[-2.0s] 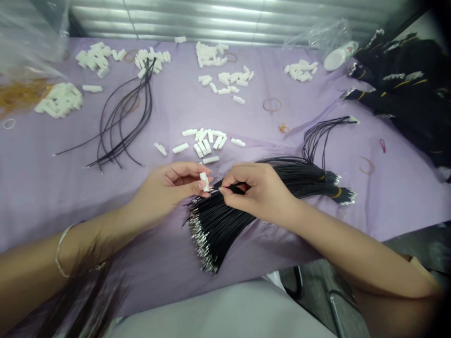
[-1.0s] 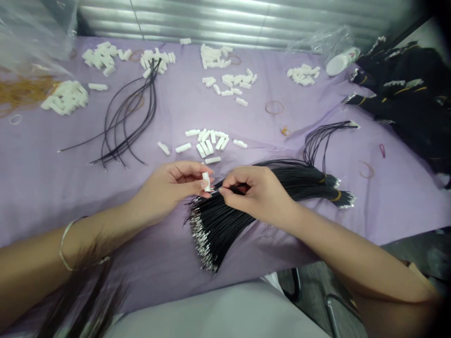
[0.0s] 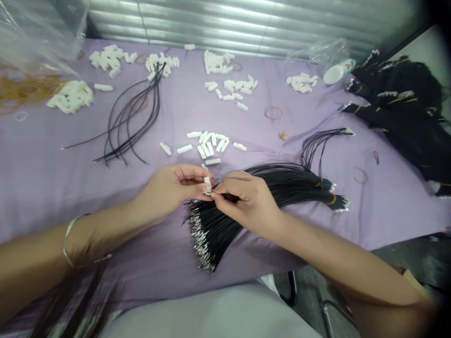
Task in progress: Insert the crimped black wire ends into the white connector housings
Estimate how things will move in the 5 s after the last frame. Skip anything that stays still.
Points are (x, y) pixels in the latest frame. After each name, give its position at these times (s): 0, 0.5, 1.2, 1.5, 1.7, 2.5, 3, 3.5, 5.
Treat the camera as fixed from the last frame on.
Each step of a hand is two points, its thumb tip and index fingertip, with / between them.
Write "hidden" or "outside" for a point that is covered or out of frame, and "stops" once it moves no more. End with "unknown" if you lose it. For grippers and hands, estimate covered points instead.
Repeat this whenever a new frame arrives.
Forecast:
white connector housing: (207, 185) (208, 183) (193, 165) (192, 163) (193, 163) (196, 166) (204, 181) (205, 182) (206, 187)
black crimped wire: (269, 166) (269, 166) (262, 171) (263, 163) (261, 161) (267, 164) (271, 160) (271, 160) (266, 161)
black crimped wire: hidden hidden hidden hidden hidden (270, 176) (279, 171) (277, 171) (270, 167)
left hand: (214, 186)/(215, 179) (213, 185)/(216, 176) (202, 168)/(202, 158) (199, 163)/(199, 154) (200, 163)/(200, 156) (199, 167)/(202, 156) (204, 184)/(211, 171) (208, 184)/(214, 173) (212, 188)/(216, 177)
right hand: (217, 193)/(217, 201) (225, 190)/(220, 197) (221, 183)/(218, 180) (209, 189)/(205, 183) (210, 187)/(208, 184) (219, 186)/(217, 187) (230, 182)/(230, 187) (231, 184)/(228, 186) (221, 184)/(218, 185)

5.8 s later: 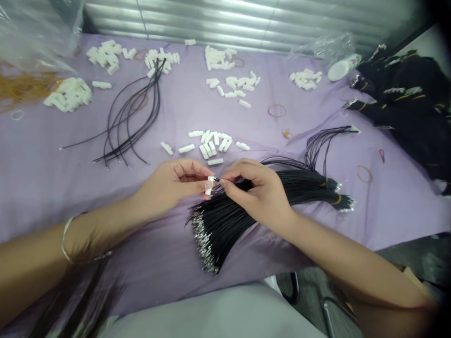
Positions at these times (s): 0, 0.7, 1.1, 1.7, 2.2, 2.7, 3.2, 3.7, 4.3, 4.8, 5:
white connector housing: (210, 186) (210, 189) (210, 188) (211, 185) (209, 184) (209, 187) (211, 190) (212, 188) (212, 189) (203, 159) (206, 160)
black crimped wire: (272, 160) (271, 161) (270, 161) (274, 159) (276, 160) (274, 160) (275, 161) (275, 160) (276, 160) (278, 167) (282, 165)
left hand: (216, 186)/(213, 178) (215, 190)/(212, 183) (216, 189)/(213, 181) (216, 187)/(214, 179) (216, 184)/(221, 178) (217, 185)/(221, 178) (218, 190)/(220, 181) (219, 188)/(218, 179) (219, 190)/(211, 183) (204, 168)/(209, 150) (205, 170)/(209, 149)
right hand: (225, 182)/(223, 186) (223, 186)/(223, 190) (222, 183)/(224, 188) (221, 181)/(221, 187) (228, 179)/(228, 183) (226, 183)/(224, 185) (223, 184)/(221, 191) (221, 179)/(222, 185) (221, 180)/(221, 186) (221, 192)/(216, 191) (219, 189)/(219, 189)

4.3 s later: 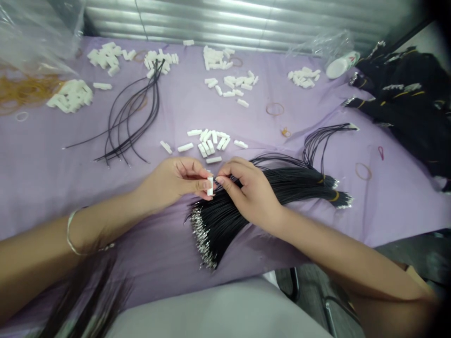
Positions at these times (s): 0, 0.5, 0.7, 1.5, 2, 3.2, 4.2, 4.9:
white connector housing: (210, 186) (200, 156) (203, 158) (200, 169) stops
left hand: (216, 187)/(209, 180) (201, 165)/(206, 148) (202, 167)/(206, 147) (207, 171)/(206, 164) (207, 175)/(206, 167) (209, 175)/(208, 173) (207, 172)/(206, 167) (206, 175)/(208, 172)
right hand: (218, 177)/(218, 184) (218, 189)/(214, 189) (217, 187)/(217, 187) (220, 181)/(218, 185) (229, 178)/(231, 184) (216, 181)/(214, 183) (229, 179)/(223, 180) (218, 176)/(214, 177)

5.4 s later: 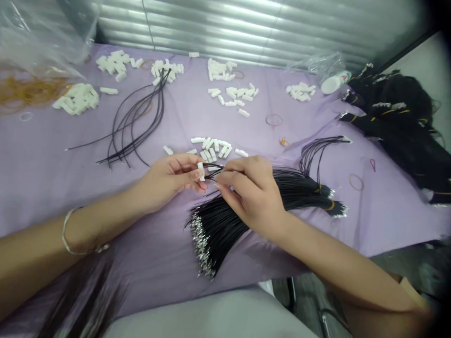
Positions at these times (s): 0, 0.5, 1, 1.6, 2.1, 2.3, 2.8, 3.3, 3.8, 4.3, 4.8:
white connector housing: (201, 172) (200, 166) (202, 170) (199, 167) (202, 172) (203, 174) (205, 175) (198, 164) (198, 166) (203, 175) (204, 180)
black crimped wire: hidden hidden hidden hidden hidden hidden hidden hidden (263, 183) (277, 174) (277, 173)
left hand: (208, 174)/(209, 168) (206, 169)/(207, 162) (207, 172)/(210, 167) (206, 168)/(207, 163) (209, 174)/(210, 168) (210, 177)/(210, 169) (211, 179)/(211, 173) (204, 166)/(206, 162) (204, 169)/(205, 163) (208, 177)/(208, 169) (208, 184)/(209, 177)
right hand: (220, 185)/(215, 182) (220, 187)/(220, 189) (220, 178)/(219, 180) (234, 193)/(227, 197) (216, 183)/(216, 186) (215, 183)/(218, 186) (211, 182)/(212, 188) (207, 202)/(209, 205) (209, 189)/(209, 187) (223, 176)/(226, 182) (225, 175)/(225, 183)

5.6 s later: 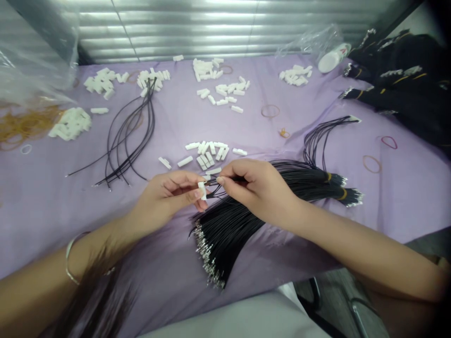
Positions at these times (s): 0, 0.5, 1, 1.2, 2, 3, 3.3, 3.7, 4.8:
white connector housing: (202, 191) (202, 190) (202, 190) (203, 191) (202, 188) (203, 189) (202, 187) (202, 189) (198, 170)
left hand: (205, 192)/(207, 187) (206, 192)/(208, 188) (207, 191)/(205, 191) (208, 193)/(205, 194) (206, 190)/(209, 184) (207, 190)/(212, 187) (208, 190)/(212, 186) (209, 192)/(208, 187) (203, 185)/(183, 173)
right hand: (221, 180)/(223, 189) (214, 183)/(216, 186) (217, 180)/(217, 183) (214, 183)/(213, 184) (221, 182)/(220, 185) (215, 184)/(217, 189) (214, 180)/(217, 187) (218, 183)/(217, 183) (222, 191)/(226, 175)

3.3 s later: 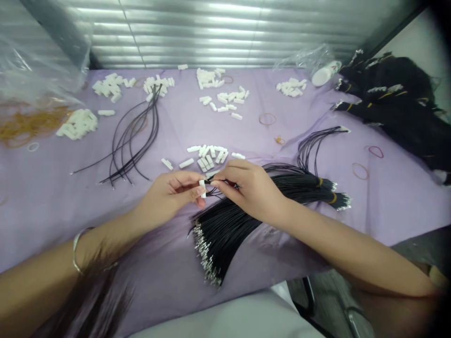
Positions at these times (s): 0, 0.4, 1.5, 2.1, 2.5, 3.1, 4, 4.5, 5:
white connector housing: (202, 189) (202, 190) (199, 172) (274, 124) (333, 87) (342, 137) stops
white connector housing: hidden hidden hidden hidden hidden (203, 180) (205, 180) (211, 197) (212, 195)
black crimped wire: hidden hidden hidden hidden hidden hidden (286, 184) (277, 183) (273, 183)
left hand: (209, 190)/(212, 187) (210, 193)/(209, 188) (204, 185)/(187, 173) (212, 193)/(215, 194) (210, 209)/(212, 216) (215, 215)/(219, 220) (204, 185)/(211, 175) (212, 197)/(217, 191) (212, 196)/(215, 189)
right hand: (215, 181)/(217, 189) (218, 184)/(217, 185) (222, 192)/(226, 177) (214, 208)/(217, 191) (332, 90)/(335, 100) (394, 135)/(397, 125) (227, 195)/(216, 192) (230, 197)/(228, 198) (229, 203)/(229, 207)

